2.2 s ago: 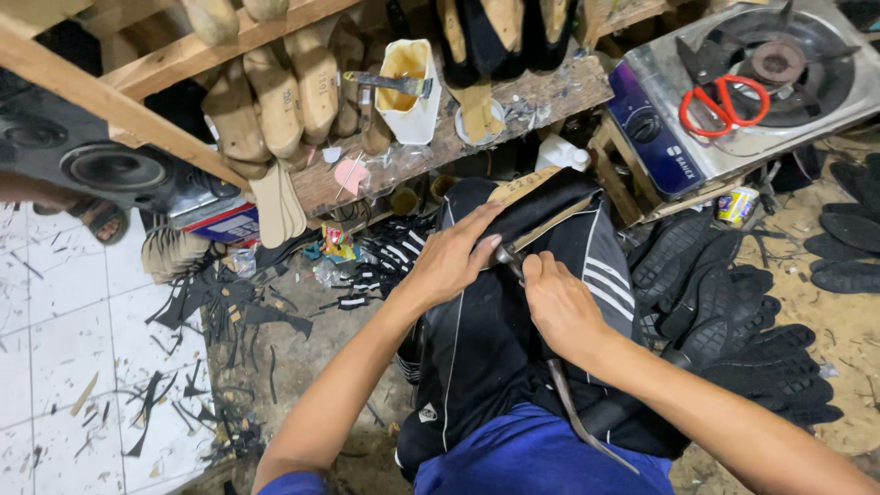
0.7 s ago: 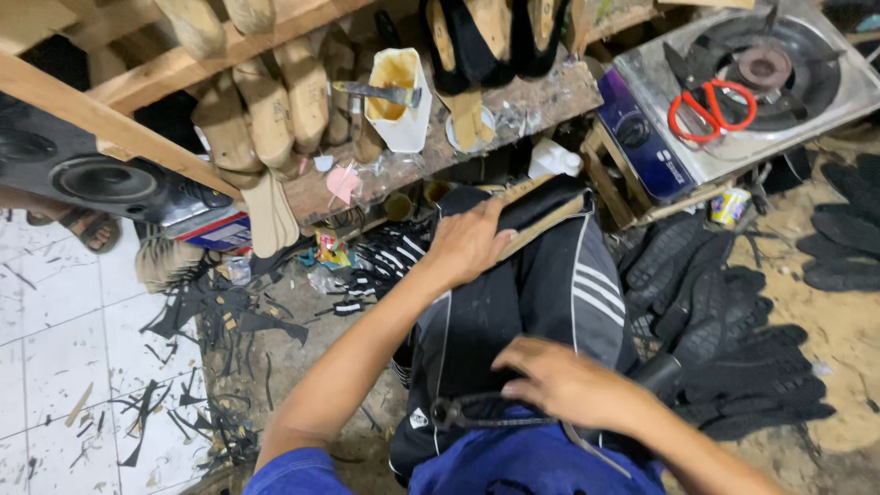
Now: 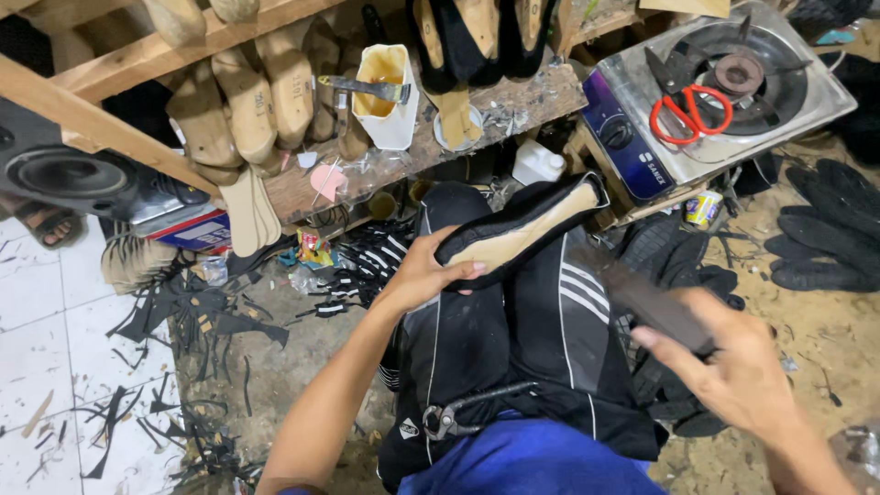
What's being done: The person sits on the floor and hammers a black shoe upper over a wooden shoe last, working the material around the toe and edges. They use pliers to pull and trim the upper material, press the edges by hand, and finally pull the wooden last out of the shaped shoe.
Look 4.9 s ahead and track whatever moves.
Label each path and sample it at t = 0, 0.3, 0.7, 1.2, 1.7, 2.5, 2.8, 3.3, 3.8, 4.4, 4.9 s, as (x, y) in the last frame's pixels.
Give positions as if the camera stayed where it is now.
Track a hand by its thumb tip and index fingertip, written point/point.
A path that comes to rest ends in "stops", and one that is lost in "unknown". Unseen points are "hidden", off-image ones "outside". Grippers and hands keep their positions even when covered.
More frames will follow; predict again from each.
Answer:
black shoe upper on wooden last: (523, 231) (514, 234) (518, 225) (521, 228) (517, 229) (518, 231) (517, 232) (519, 229) (527, 228) (469, 229) (476, 237)
cobbler's hammer with black handle: (653, 309) (576, 266) (525, 269) (511, 304) (571, 260) (637, 241) (584, 268) (493, 290) (575, 420) stops
left hand: (481, 270)/(477, 233) (482, 271)/(481, 238) (478, 269)/(480, 232) (473, 277)/(472, 236) (482, 272)/(475, 236) (480, 271)/(475, 236) (479, 271)/(474, 238) (477, 272)/(476, 231) (459, 263)/(482, 225) (428, 231)/(506, 228) (427, 241)/(520, 242)
right hand: (652, 349)/(665, 314) (554, 286)/(561, 275) (525, 290)/(533, 271) (503, 315)/(515, 299) (551, 286)/(559, 260) (597, 248)/(605, 224) (549, 275)/(558, 249) (503, 320)/(516, 299) (639, 305)/(636, 292) (507, 318)/(513, 277) (560, 320)/(551, 302)

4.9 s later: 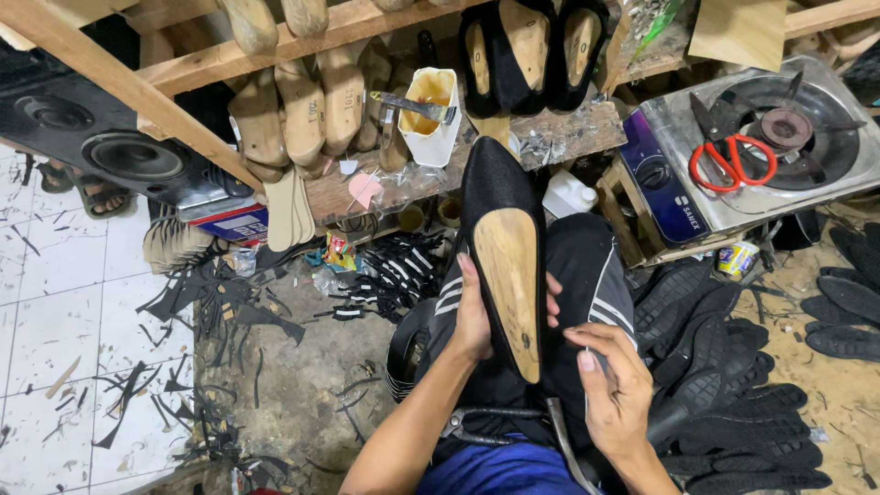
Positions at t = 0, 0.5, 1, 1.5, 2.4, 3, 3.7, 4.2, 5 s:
black shoe upper on wooden last: (503, 258) (508, 307) (508, 295) (508, 286) (559, 273) (552, 264) (540, 272) (561, 314) (535, 348)
left hand: (455, 257)/(547, 268) (468, 274)/(531, 285) (479, 333)/(471, 270) (496, 315)/(497, 267) (568, 302)/(582, 227) (563, 293)/(586, 251) (568, 280)/(566, 229) (585, 301)/(589, 235) (549, 305)/(556, 281)
right hand: (581, 351)/(572, 332) (517, 368)/(539, 326) (530, 337)/(546, 298) (536, 329)/(546, 287) (644, 264)/(616, 244) (614, 246)/(589, 230) (608, 260)/(586, 240) (601, 298)/(612, 247) (564, 293)/(540, 272)

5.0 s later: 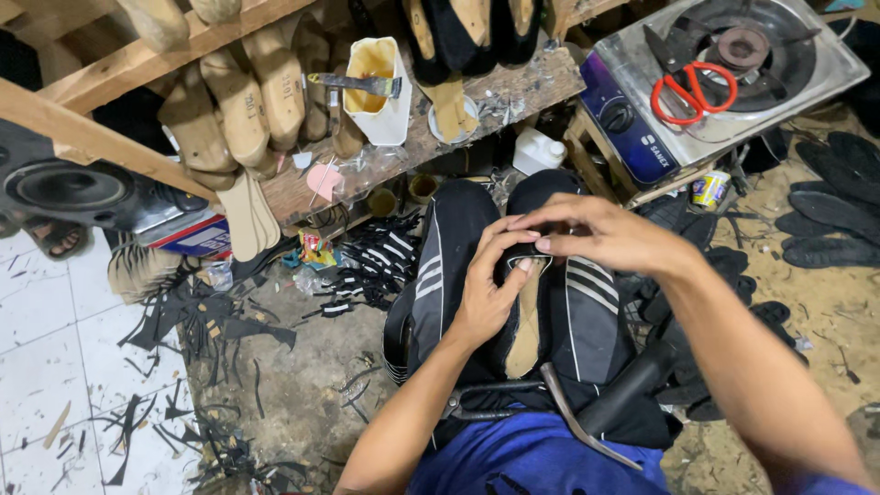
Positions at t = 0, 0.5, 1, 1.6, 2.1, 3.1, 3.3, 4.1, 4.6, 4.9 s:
black shoe upper on wooden last: (523, 309) (522, 310) (523, 313) (439, 185) (494, 278) (515, 298) (505, 289) (495, 284) (508, 289) (532, 312)
metal pincer pliers: (484, 401) (484, 401) (484, 401) (476, 401) (556, 334) (568, 317) (540, 308) (527, 100) (604, 245) (588, 321)
left hand: (531, 263)/(534, 238) (534, 266)/(535, 238) (543, 292)/(539, 241) (453, 187)/(418, 114) (508, 268)/(491, 196) (497, 210)/(522, 242) (478, 197)/(504, 226) (462, 196)/(491, 222) (490, 194)/(514, 223) (528, 215)/(551, 250)
right hand: (543, 249)/(517, 231) (542, 255)/(518, 237) (546, 266)/(522, 246) (502, 431)/(503, 404) (557, 398)/(567, 372) (558, 343)/(567, 343) (532, 322)/(539, 309) (527, 123)/(522, 109) (579, 271)/(582, 262) (584, 356)/(568, 341)

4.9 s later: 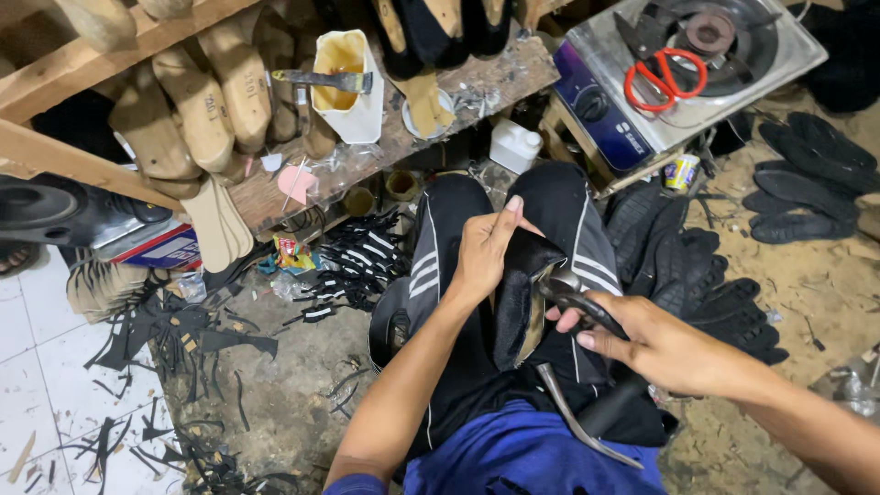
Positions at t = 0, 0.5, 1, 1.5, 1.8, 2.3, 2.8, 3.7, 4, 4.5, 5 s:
black shoe upper on wooden last: (523, 300) (531, 325) (526, 314) (518, 311) (516, 316) (513, 310) (518, 304) (522, 302) stops
metal pincer pliers: (580, 305) (603, 327) (585, 311) (570, 288) (567, 284) (550, 251) (560, 248) (547, 247) (533, 232) (543, 239) (545, 228)
left hand: (513, 202)/(537, 236) (529, 218)/(545, 253) (522, 207)/(539, 243) (512, 202)/(529, 238) (509, 210)/(529, 241) (510, 201)/(525, 235) (512, 199)/(524, 229) (520, 199)/(526, 231) (512, 191)/(518, 219) stops
right hand: (579, 340)/(561, 326) (573, 346)/(581, 340) (559, 330)/(571, 338) (539, 300)/(556, 310) (546, 304)/(559, 316) (577, 280)/(571, 259) (596, 272)/(596, 257) (601, 273)/(594, 261) (580, 254)/(572, 238) (593, 261)/(583, 244) (599, 249)/(585, 233)

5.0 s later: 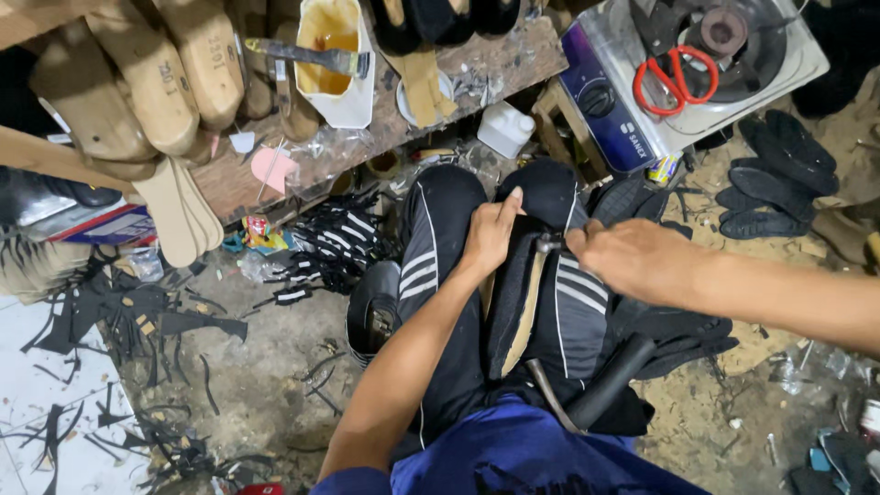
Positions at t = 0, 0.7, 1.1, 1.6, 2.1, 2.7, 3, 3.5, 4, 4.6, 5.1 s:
metal pincer pliers: (557, 243) (563, 246) (562, 246) (560, 245) (572, 259) (525, 401) stops
cobbler's hammer with black handle: (600, 393) (600, 393) (600, 393) (600, 393) (600, 393) (626, 418) (664, 288) (616, 266) (604, 327) (614, 318) (563, 284)
left hand: (517, 193)/(520, 218) (519, 195)/(521, 223) (520, 193)/(524, 219) (521, 194)/(526, 223) (521, 190)/(531, 224) (513, 174)/(531, 208) (512, 171)/(530, 208) (505, 169)/(520, 202) (506, 175)/(523, 205) (509, 171)/(524, 204) (512, 165)/(527, 195)
right hand: (604, 261)/(590, 243) (591, 271)/(593, 250) (589, 268)/(583, 251) (580, 274)/(586, 261) (568, 289)/(579, 292) (662, 408)/(614, 386) (638, 333)/(645, 312) (578, 282)/(581, 276) (552, 309)/(565, 288) (566, 292)/(579, 281) (553, 298)/(565, 282)

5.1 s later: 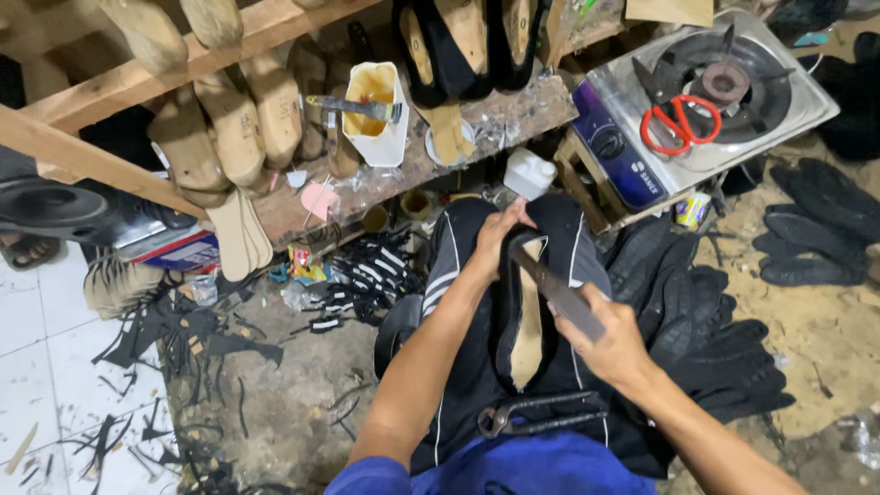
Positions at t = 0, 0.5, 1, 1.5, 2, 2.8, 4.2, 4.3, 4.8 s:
black shoe upper on wooden last: (523, 311) (522, 315) (540, 263) (504, 244) (488, 245) (481, 257) (475, 277) stops
metal pincer pliers: (531, 414) (531, 414) (514, 426) (508, 403) (547, 333) (515, 301) (499, 303) (497, 306) (491, 305)
cobbler's hammer with black handle: (561, 296) (601, 398) (595, 455) stops
left hand: (522, 196)/(538, 225) (493, 209)/(535, 230) (557, 299)/(536, 216) (534, 258)/(502, 196) (446, 181)/(481, 208) (434, 193)/(465, 229) (428, 220)/(456, 252) (422, 219)/(449, 254) (425, 224)/(449, 255)
right hand: (558, 316)/(569, 299) (603, 400)/(608, 377) (530, 417)/(533, 398) (509, 417)/(511, 396) (534, 351)/(541, 340) (492, 311)/(495, 313) (511, 331)/(525, 313) (505, 331)/(517, 313) (501, 333)/(518, 314)

